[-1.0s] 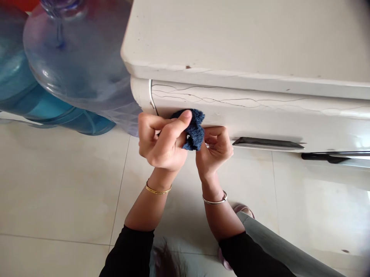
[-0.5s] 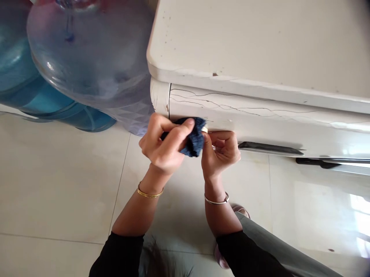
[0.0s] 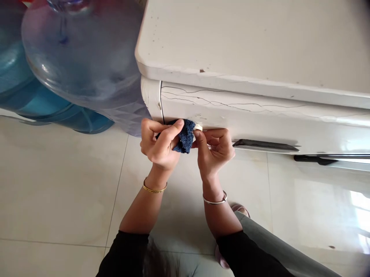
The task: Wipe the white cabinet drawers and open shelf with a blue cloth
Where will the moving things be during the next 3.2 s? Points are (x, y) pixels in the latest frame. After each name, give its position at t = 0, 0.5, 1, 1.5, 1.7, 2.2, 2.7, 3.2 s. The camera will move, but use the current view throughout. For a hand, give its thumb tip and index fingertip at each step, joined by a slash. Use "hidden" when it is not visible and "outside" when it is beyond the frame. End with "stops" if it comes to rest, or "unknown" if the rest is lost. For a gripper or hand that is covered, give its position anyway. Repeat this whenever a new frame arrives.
dark blue cloth: (183, 135) (195, 131) (170, 134) (139, 166) (149, 160) (185, 149) (175, 139) (212, 147)
left hand: (182, 118)/(187, 123) (193, 113)/(192, 113) (159, 121)/(162, 123) (141, 165)/(133, 150) (135, 154)/(141, 151) (153, 148)/(157, 146) (155, 135)/(151, 124) (201, 144)/(197, 137)
right hand: (196, 131)/(202, 140) (199, 131)/(202, 140) (197, 133)/(202, 141) (140, 184)/(147, 169) (171, 162)/(165, 159) (196, 148)/(200, 146) (162, 142)/(156, 137) (202, 146)/(202, 143)

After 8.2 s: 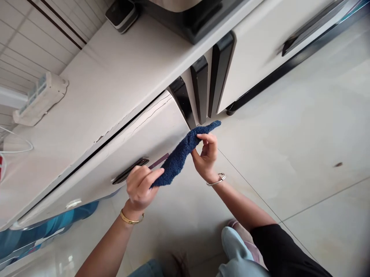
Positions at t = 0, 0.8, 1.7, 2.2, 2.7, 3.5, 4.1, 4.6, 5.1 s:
dark blue cloth: (182, 152) (188, 156) (183, 150) (176, 145) (187, 142) (186, 137) (189, 136) (183, 137) (188, 135)
left hand: (158, 171)/(165, 171) (188, 144)/(183, 150) (170, 170)/(180, 165) (158, 149)/(166, 142) (160, 147)/(167, 147) (162, 147)/(167, 148) (162, 145)/(168, 144) stops
right hand: (194, 144)/(197, 137) (188, 164)/(189, 130) (176, 135)/(177, 141) (178, 133)/(174, 139) (184, 129)/(187, 138) (188, 130)/(187, 133) stops

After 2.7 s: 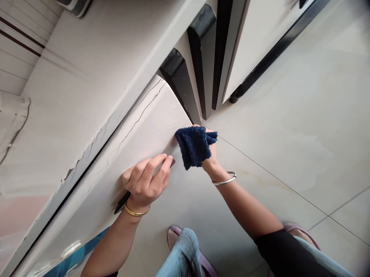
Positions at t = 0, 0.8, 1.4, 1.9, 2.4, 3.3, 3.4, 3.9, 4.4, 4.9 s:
dark blue cloth: (195, 145) (194, 139) (197, 137) (189, 140) (195, 136) (183, 149) (183, 150) (183, 149) (193, 142) (188, 143)
left hand: (162, 159)/(171, 157) (165, 159)/(172, 159) (165, 156)/(172, 153) (164, 156)/(172, 153) (164, 156)/(172, 153) (166, 158)/(172, 155) (165, 161)/(172, 159) (164, 166)/(171, 167) stops
right hand: (188, 130)/(194, 140) (193, 129)/(193, 134) (193, 131)/(193, 134) (192, 130)/(193, 134) (191, 128)/(194, 133) (180, 136)/(184, 143) (181, 136)/(185, 142) (180, 137)/(184, 144) (184, 129)/(190, 138) (185, 131)/(189, 137)

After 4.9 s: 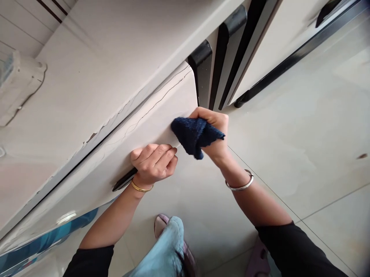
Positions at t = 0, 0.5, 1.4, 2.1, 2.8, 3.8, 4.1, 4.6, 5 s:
dark blue cloth: (195, 135) (194, 134) (166, 148) (184, 143) (200, 131) (208, 132) (211, 128) (204, 137) (199, 138)
left hand: (167, 151)/(174, 152) (168, 150)/(174, 152) (163, 166)/(165, 174) (162, 165)/(170, 168) (163, 161)/(172, 163) stops
right hand: (194, 123)/(197, 130) (195, 123)/(199, 130) (165, 141)/(168, 146) (183, 133)/(184, 138) (200, 121)/(200, 125) (201, 127)/(200, 129) (202, 124)/(201, 127) (201, 128)/(202, 131) (196, 125)/(198, 132)

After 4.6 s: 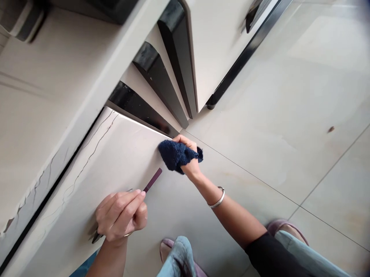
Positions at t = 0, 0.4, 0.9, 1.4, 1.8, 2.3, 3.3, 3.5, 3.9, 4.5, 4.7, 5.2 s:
dark blue cloth: (177, 155) (173, 157) (170, 148) (179, 138) (178, 141) (170, 150) (173, 148) (162, 158) (174, 149) (172, 146) (172, 149) (163, 153)
left hand: (134, 195)/(145, 194) (135, 195)/(145, 193) (136, 195)/(146, 193) (135, 196)/(146, 195) (137, 197)/(147, 195) (136, 196)/(146, 195) (140, 178)/(148, 174) stops
right hand: (171, 146)/(174, 148) (166, 144)/(171, 149) (165, 141)/(171, 146) (162, 127)/(173, 136) (156, 134)/(167, 142) (164, 136)/(167, 144) (164, 140)/(164, 146) (160, 147)/(160, 149) (167, 138)/(169, 142) (157, 136)/(165, 141) (159, 137)/(164, 142) (155, 141)/(161, 147)

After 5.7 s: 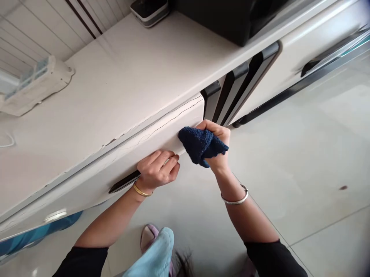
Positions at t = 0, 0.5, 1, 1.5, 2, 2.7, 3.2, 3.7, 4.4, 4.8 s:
dark blue cloth: (201, 145) (206, 147) (205, 144) (203, 141) (201, 141) (203, 148) (203, 146) (204, 148) (207, 134) (203, 139)
right hand: (199, 133)/(203, 139) (203, 136)/(204, 140) (204, 130)/(207, 137) (203, 127)/(206, 138) (203, 128)/(202, 138) (204, 128)/(204, 140) (207, 128)/(206, 139) (207, 128)/(205, 139) (213, 120)/(208, 133) (208, 121)/(206, 135)

